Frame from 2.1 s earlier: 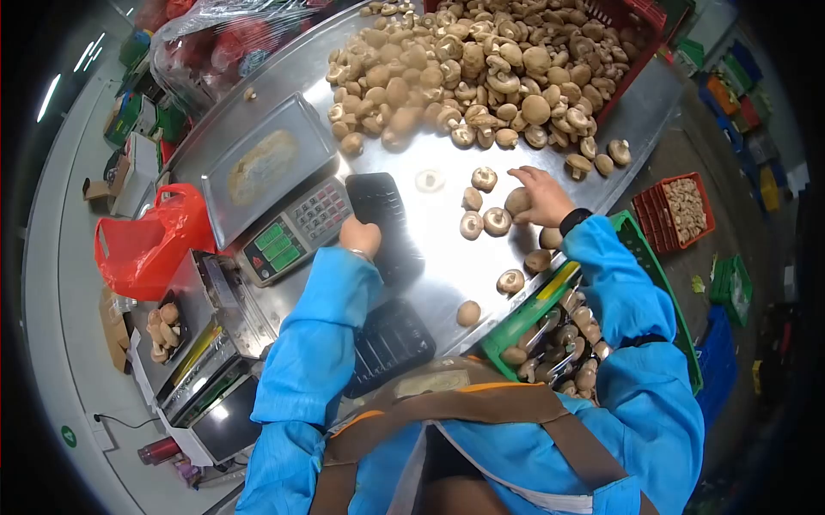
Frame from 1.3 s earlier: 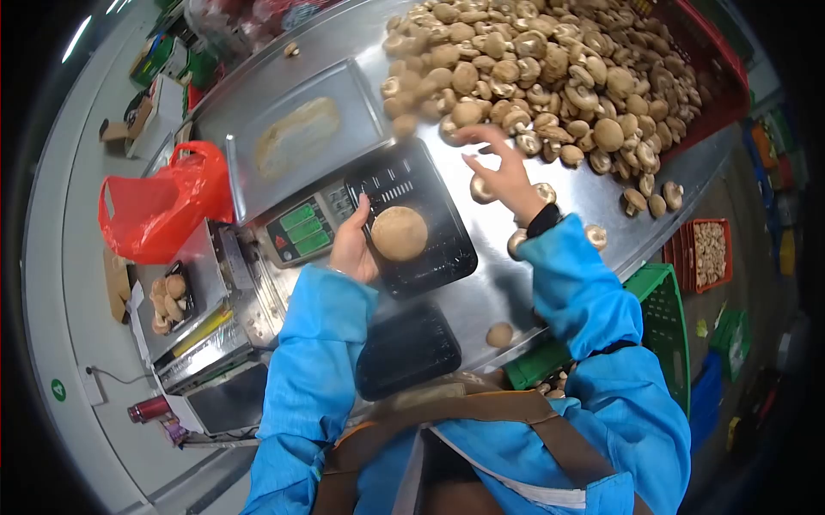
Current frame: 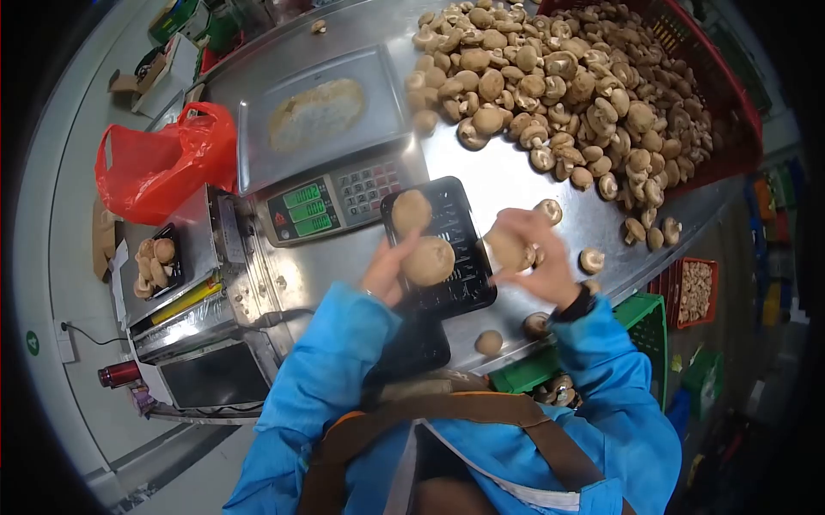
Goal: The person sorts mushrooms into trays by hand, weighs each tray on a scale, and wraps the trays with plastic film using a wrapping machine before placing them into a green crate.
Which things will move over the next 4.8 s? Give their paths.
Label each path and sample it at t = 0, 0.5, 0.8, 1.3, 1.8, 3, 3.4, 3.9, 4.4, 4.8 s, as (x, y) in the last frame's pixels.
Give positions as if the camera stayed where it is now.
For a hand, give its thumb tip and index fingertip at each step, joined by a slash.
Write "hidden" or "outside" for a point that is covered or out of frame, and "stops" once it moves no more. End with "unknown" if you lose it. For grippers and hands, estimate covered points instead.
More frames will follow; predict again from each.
black plastic tray: (438, 248) (419, 238) (412, 236) (402, 239) (409, 245) (397, 248) (330, 144) (318, 127) stops
large brown mushroom: (428, 260) (404, 261) (401, 260) (395, 263) (394, 273) (382, 268) (342, 157) (327, 131) stops
brown mushroom: (411, 212) (379, 211) (374, 207) (364, 215) (366, 224) (339, 225) (284, 157) (286, 147) stops
large brown mushroom: (505, 247) (445, 275) (443, 275) (435, 277) (439, 283) (434, 265) (372, 121) (339, 99) stops
brown mushroom: (473, 134) (473, 134) (470, 131) (464, 139) (409, 226) (380, 210) (299, 119) (291, 116) stops
brown mushroom: hidden hidden hidden hidden hidden (392, 232) (324, 123) (305, 112) stops
left hand: (416, 233)/(420, 222) (384, 228)/(407, 230) (383, 231)/(392, 219) (380, 237)/(380, 222) (379, 245)/(393, 236) (334, 239)/(374, 223) (259, 156)/(284, 142) (254, 159)/(249, 152) (245, 163)/(241, 157) (255, 150)/(243, 146)
right hand: (496, 278)/(502, 226) (460, 212)/(457, 164) (473, 149)/(469, 108) (468, 152)/(470, 130) (445, 195)/(449, 151) (455, 243)/(447, 186) (401, 138)/(392, 109) (388, 85)/(386, 79) (486, 176)/(480, 160) (479, 202)/(480, 172)

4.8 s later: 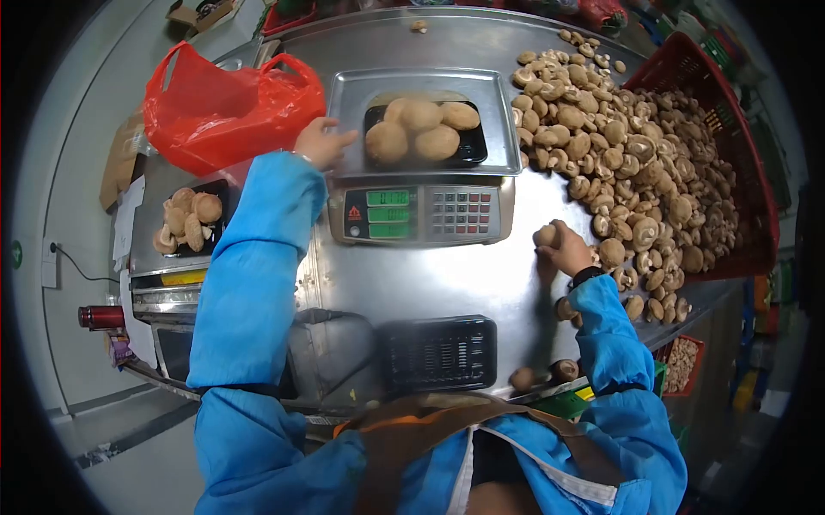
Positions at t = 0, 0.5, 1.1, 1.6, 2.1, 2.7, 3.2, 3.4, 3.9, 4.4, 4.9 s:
black plastic tray: (425, 134) (428, 140) (434, 281) stops
black plastic tray: (438, 354) (438, 354) (444, 345) (444, 361) (444, 356) (520, 270) (556, 247) (566, 258) (553, 236) (470, 159) (429, 135)
large brown mushroom: (437, 143) (436, 153) (444, 295) stops
brown mushroom: (387, 142) (389, 152) (396, 233) (402, 296) stops
large brown mushroom: (459, 116) (461, 124) (466, 266) stops
brown mushroom: (402, 112) (400, 117) (413, 262) stops
brown mushroom: (421, 116) (422, 123) (431, 271) stops
small brown mushroom: (547, 237) (550, 238) (554, 239) (554, 239) (554, 239) (554, 239) (580, 234) hidden hidden hidden hidden
brown mushroom: hidden hidden hidden hidden hidden (609, 250) (609, 250) (592, 234) (556, 197) (433, 132) (386, 121)
brown mushroom with white stem: hidden hidden hidden hidden hidden hidden (585, 257) (579, 260) (523, 221) (431, 159) (392, 150)
left hand: (357, 135)/(336, 123) (396, 145)/(372, 107) (431, 326)/(420, 312) (424, 362)/(420, 361) (430, 354)/(428, 354) (510, 279)/(513, 264) (562, 236)/(557, 230) (564, 249)/(567, 238) (541, 261)/(554, 232) (445, 186)/(407, 137) (384, 145)/(367, 135)
right hand: (545, 251)/(553, 224) (465, 148)/(475, 116) (469, 337)/(474, 312) (468, 365)/(462, 350) (449, 362)/(449, 346) (578, 298)/(590, 278) (614, 269)/(624, 241) (592, 282)/(598, 246) (612, 297)/(636, 245) (517, 186)/(516, 150) (499, 129)/(492, 101)

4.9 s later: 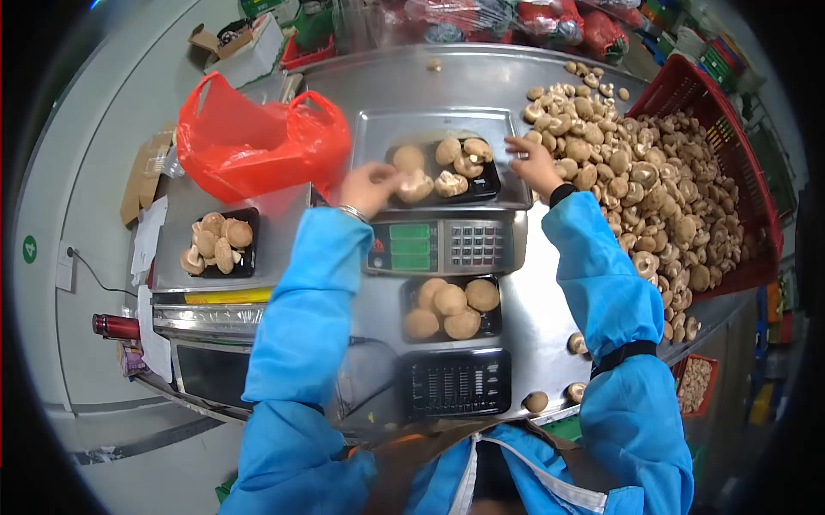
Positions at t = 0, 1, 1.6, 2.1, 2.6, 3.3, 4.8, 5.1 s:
black plastic tray: (443, 171) (443, 171) (443, 171) (443, 171) (443, 171) (443, 174) (550, 315) (550, 315)
left hand: (407, 183)/(391, 172) (421, 167)/(408, 136) (446, 192)/(426, 140) (393, 151)/(380, 140) (424, 134)/(419, 128) (441, 168)/(422, 139) (445, 376)/(441, 368) (442, 380)/(437, 376)
right hand: (511, 166)/(505, 139) (583, 196)/(591, 182) (467, 159)/(464, 126) (564, 220)/(567, 205) (573, 359)/(580, 332) (469, 199)/(472, 165) (474, 378)/(480, 365) (474, 378)/(481, 371)

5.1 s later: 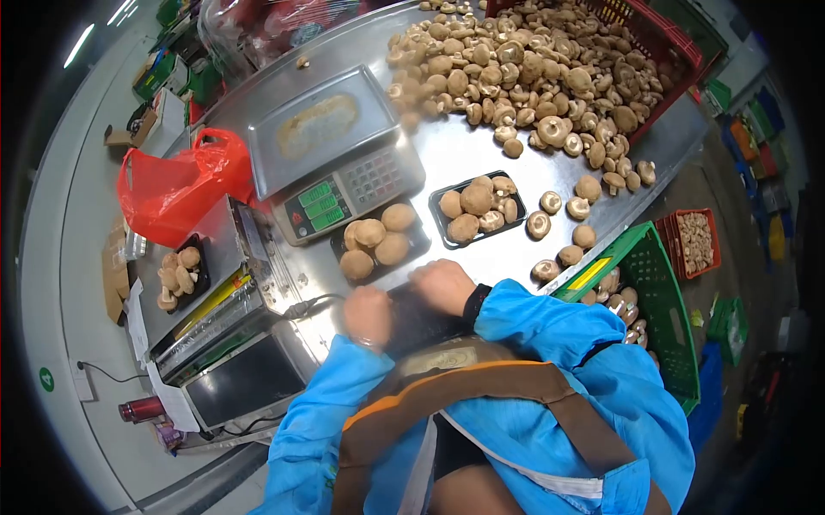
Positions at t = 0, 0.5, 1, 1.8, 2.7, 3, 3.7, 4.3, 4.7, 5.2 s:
black plastic tray: (412, 313) (415, 313) (455, 192) (489, 132) (431, 128) (362, 128) (324, 126) stops
brown mushroom with white stem: hidden hidden hidden hidden (398, 138) (288, 174) hidden hidden hidden hidden
left hand: (389, 304)/(381, 301) (385, 308)/(383, 307) (436, 193)/(431, 188) (473, 127)/(474, 127) (455, 144)/(448, 134) (386, 136)/(377, 132) (323, 136)/(301, 109) (335, 147)/(310, 111) (329, 139)/(324, 122) (295, 148)/(283, 142)
right hand: (416, 290)/(420, 280) (426, 291)/(413, 285) (493, 174)/(494, 171) (549, 104)/(546, 103) (438, 104)/(441, 90) (410, 122)/(406, 99) (319, 115)/(324, 94) (354, 98)/(352, 86) (455, 112)/(458, 102) (424, 152)/(423, 148)

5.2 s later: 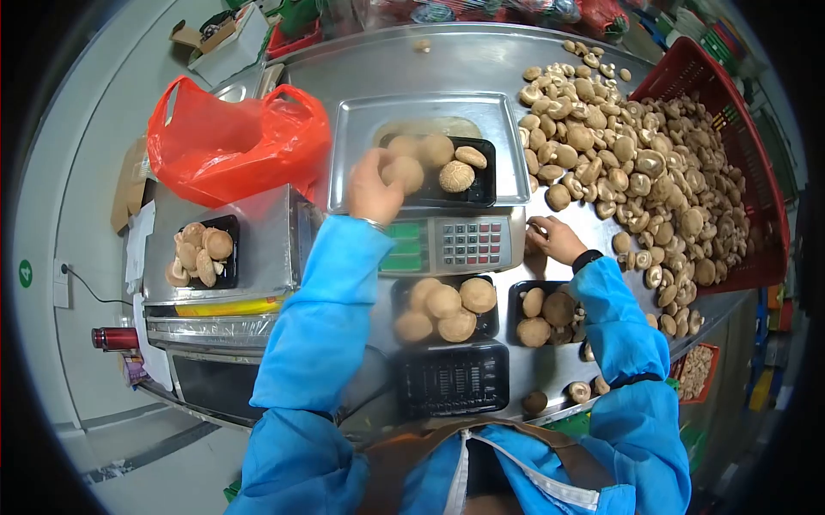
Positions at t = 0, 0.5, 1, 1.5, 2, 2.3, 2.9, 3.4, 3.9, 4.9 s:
brown mushroom with white stem: (538, 232) (489, 173) (485, 169) (485, 169) (481, 168) (483, 161) (475, 166) (475, 166) hidden hidden
left hand: (402, 174)/(390, 159) (430, 164)/(418, 138) (399, 141)/(393, 130) (404, 132)/(402, 127) (406, 129)/(386, 114) (462, 158)/(434, 119) (451, 163)/(437, 115) (418, 138)/(396, 120) (446, 169)/(415, 133) (174, 350)/(159, 326)
right hand: (531, 234)/(530, 225) (481, 174)/(497, 159) (549, 156)/(561, 152) (478, 152)/(496, 124) (500, 160)/(513, 141) (478, 177)/(490, 145) (543, 137)/(537, 134) (584, 210)/(586, 195) (464, 146)/(471, 124) (370, 286)/(364, 260)

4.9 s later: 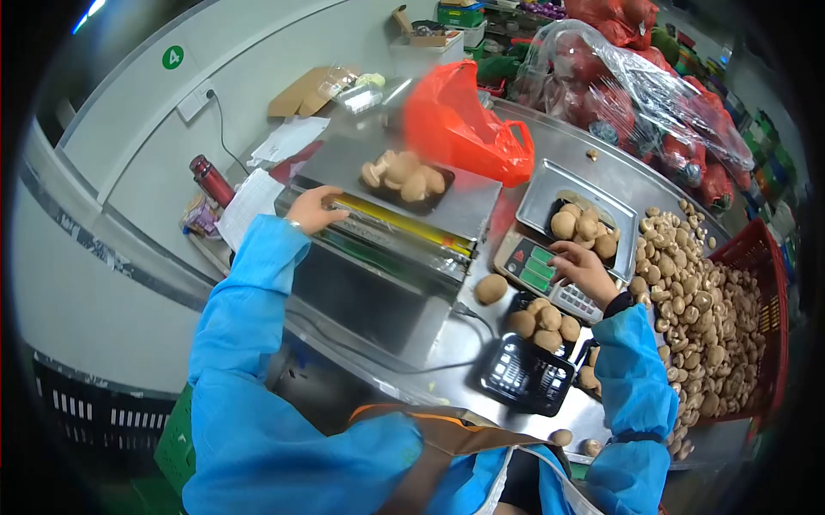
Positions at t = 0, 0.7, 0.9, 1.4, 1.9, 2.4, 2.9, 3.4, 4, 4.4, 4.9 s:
black tray filled with mushrooms: (407, 178) (405, 181) (399, 187) (388, 179) (388, 179) (391, 178) (340, 252) (347, 281) (330, 279) (325, 275) (278, 314)
clear plastic film: (387, 241) (387, 241) (387, 241) (388, 240) (379, 149) (417, 200) (368, 276) (370, 299) (360, 301) (361, 300) (292, 329)
left hand: (344, 214)/(340, 191) (381, 169)/(380, 159) (370, 175)/(368, 174) (329, 200)/(345, 197) (309, 94)/(325, 97) (383, 154)/(381, 165) (334, 224)/(317, 254) (321, 262)/(318, 267) (300, 237)/(296, 241) (329, 256)/(333, 246) (284, 301)/(322, 325)
right hand: (556, 259)/(553, 247) (444, 196)/(455, 183) (441, 205)/(451, 189) (440, 250)/(436, 241) (483, 113)/(470, 116) (443, 176)/(445, 184) (380, 246)/(395, 271) (396, 301)/(409, 312) (416, 299)/(410, 312) (350, 286)/(344, 285) (279, 325)/(320, 270)

